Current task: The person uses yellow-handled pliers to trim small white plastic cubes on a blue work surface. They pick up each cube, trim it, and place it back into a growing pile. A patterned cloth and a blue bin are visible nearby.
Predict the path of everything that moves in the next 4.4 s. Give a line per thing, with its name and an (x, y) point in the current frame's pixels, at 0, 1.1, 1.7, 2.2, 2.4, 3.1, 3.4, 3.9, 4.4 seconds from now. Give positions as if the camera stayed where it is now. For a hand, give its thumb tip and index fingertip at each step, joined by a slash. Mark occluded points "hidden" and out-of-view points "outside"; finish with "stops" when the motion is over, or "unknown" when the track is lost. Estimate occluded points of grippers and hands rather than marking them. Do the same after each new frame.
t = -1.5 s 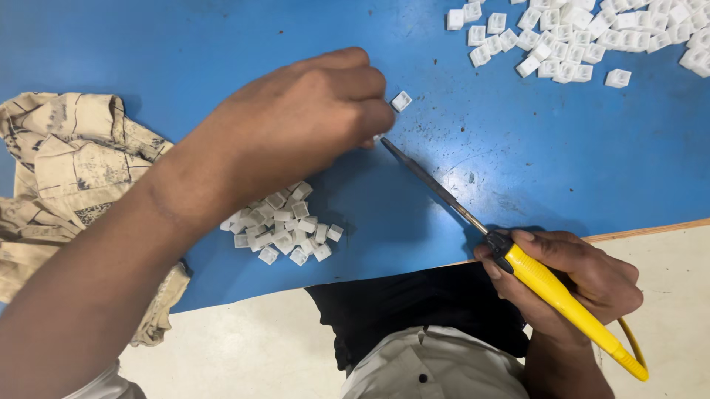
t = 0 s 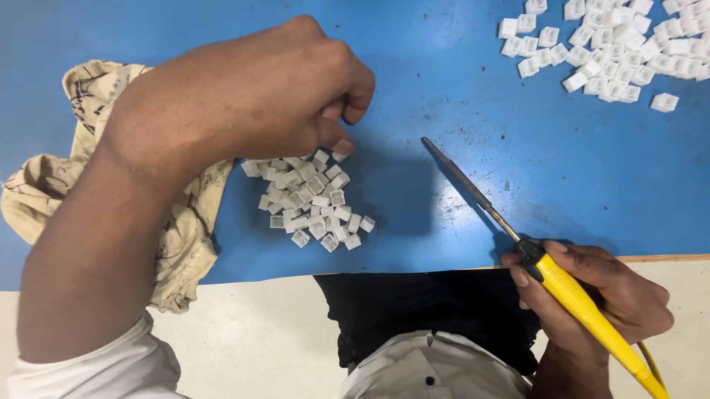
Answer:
left hand: (337, 142)/(329, 125) (405, 123)/(398, 116) (398, 127)/(400, 124) (401, 120)/(404, 114) (396, 116)/(424, 109) (383, 124)/(393, 120) (388, 127)/(393, 127) (390, 120)/(395, 115) (371, 135)/(354, 119)
right hand: (518, 252)/(555, 244) (518, 255)/(552, 244) (515, 252)/(548, 241) (516, 256)/(553, 243) (513, 254)/(548, 242) (504, 255)/(545, 247) (505, 255)/(547, 250) (513, 257)/(547, 247) (510, 260)/(546, 249)

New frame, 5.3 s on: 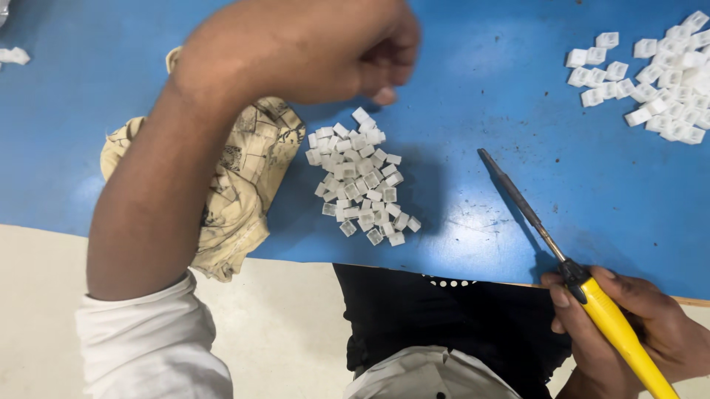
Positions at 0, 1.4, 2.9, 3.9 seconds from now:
left hand: (383, 79)/(388, 77) (454, 133)/(459, 133) (458, 140)/(458, 132) (462, 124)/(468, 120)
right hand: (598, 267)/(557, 287) (557, 274)/(598, 264) (554, 274)/(595, 270) (557, 274)/(599, 270)

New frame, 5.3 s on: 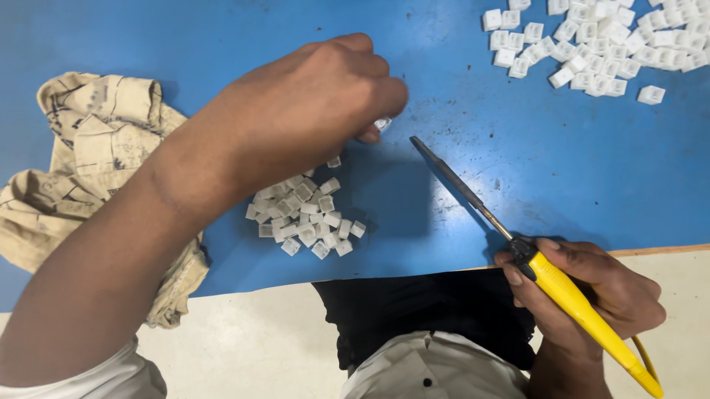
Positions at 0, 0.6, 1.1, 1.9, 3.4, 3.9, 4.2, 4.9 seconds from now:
small pile of white plastic cubes: (300, 211) (300, 211) (300, 211) (300, 211) (300, 211) (300, 211) (300, 211) (315, 204)
left hand: (368, 122)/(369, 118) (381, 129)/(386, 128) (368, 115)/(389, 110) (376, 128)/(382, 119) (357, 108)/(339, 73) (214, 171)/(233, 85) (233, 177)/(236, 101) (346, 166)/(354, 111)
right hand: (511, 251)/(550, 240) (503, 253)/(540, 240) (499, 249)/(540, 239) (499, 253)/(539, 244) (511, 261)/(546, 248) (541, 237)/(518, 241) (526, 264)/(519, 242) (510, 243)/(545, 235)

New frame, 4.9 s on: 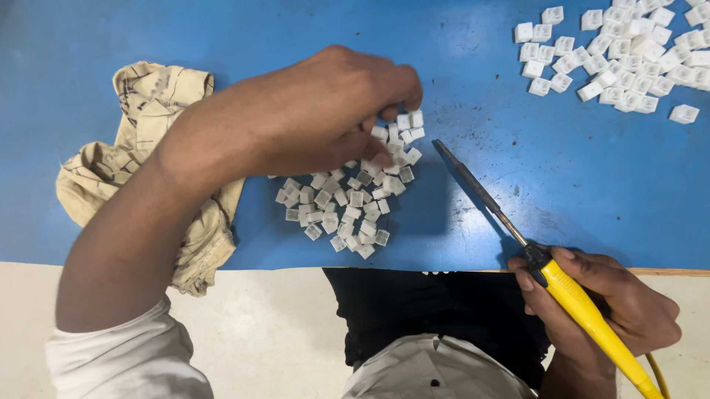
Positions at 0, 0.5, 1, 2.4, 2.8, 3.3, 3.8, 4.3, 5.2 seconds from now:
yellow-handled soldering iron: (552, 275) (562, 270) (598, 267) (597, 327) (617, 345) (613, 323) (608, 325) (621, 339) (607, 332)
small pile of white plastic cubes: (349, 191) (384, 181) (354, 160) (401, 197) (415, 224) (408, 225) (396, 235) stops
left hand: (382, 162)/(395, 115) (428, 281)/(336, 139) (388, 211)/(318, 131) (432, 250)/(355, 171) (421, 258)/(372, 212) (431, 285)/(384, 226) (534, 94)/(510, 71) (486, 191)/(467, 148) (429, 182)/(455, 168)
right hand: (528, 258)/(563, 254) (536, 258)/(566, 253) (566, 254)/(610, 253) (563, 309)/(630, 320) (580, 324)/(634, 322) (584, 310)/(638, 317) (583, 312)/(634, 317) (589, 319)/(638, 322) (578, 321)/(627, 314)

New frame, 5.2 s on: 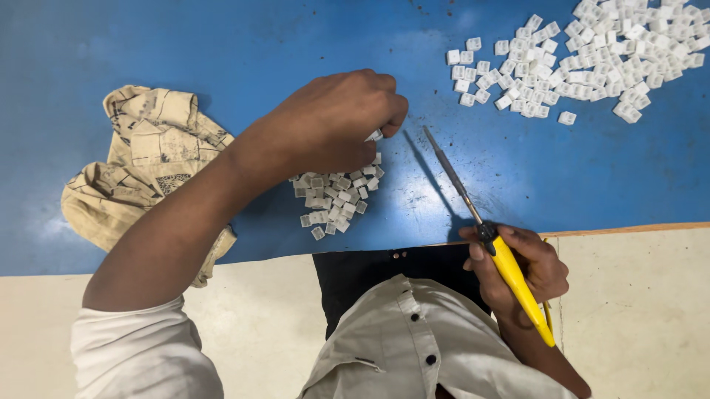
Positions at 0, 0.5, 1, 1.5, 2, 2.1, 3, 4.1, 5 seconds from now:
yellow-handled soldering iron: (498, 246) (492, 249) (485, 253) (485, 246) stops
white plastic cube: (375, 135) (388, 123) (388, 123) (393, 127) (396, 131) (397, 130) (398, 129) (395, 123) (397, 129)
left hand: (358, 149)/(375, 135) (374, 121)/(402, 120) (378, 122)/(384, 119) (387, 121)/(382, 123) (391, 124)/(381, 126) (392, 126)/(378, 128) (390, 123)/(386, 126) (387, 122)/(391, 118) (383, 123)/(384, 125)
right hand: (480, 244)/(508, 230) (473, 245)/(497, 231) (467, 250)/(492, 237) (468, 243)/(494, 230) (468, 243)/(491, 231) (467, 241)/(492, 230) (464, 236)/(489, 225) (465, 239)/(492, 227) (464, 238)/(491, 231)

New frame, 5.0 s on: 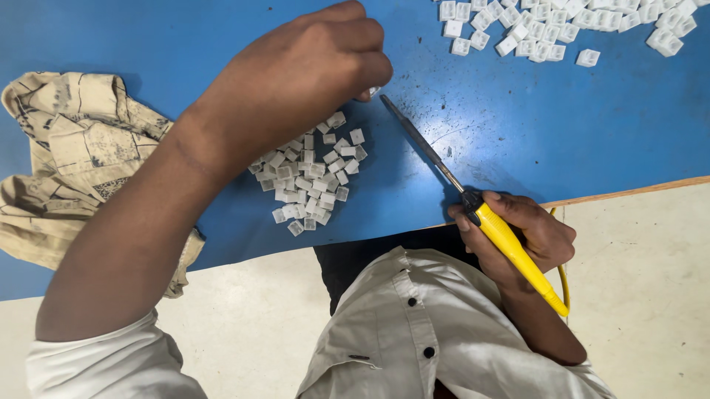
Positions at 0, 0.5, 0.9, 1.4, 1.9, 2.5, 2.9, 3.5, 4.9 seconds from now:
left hand: (356, 84)/(358, 86) (368, 84)/(362, 84) (358, 80)/(358, 79) (376, 135)/(409, 40) (364, 94)/(367, 93) (373, 90)/(360, 82) (364, 85)/(365, 84) (357, 87)/(367, 81) (361, 87)/(360, 89)

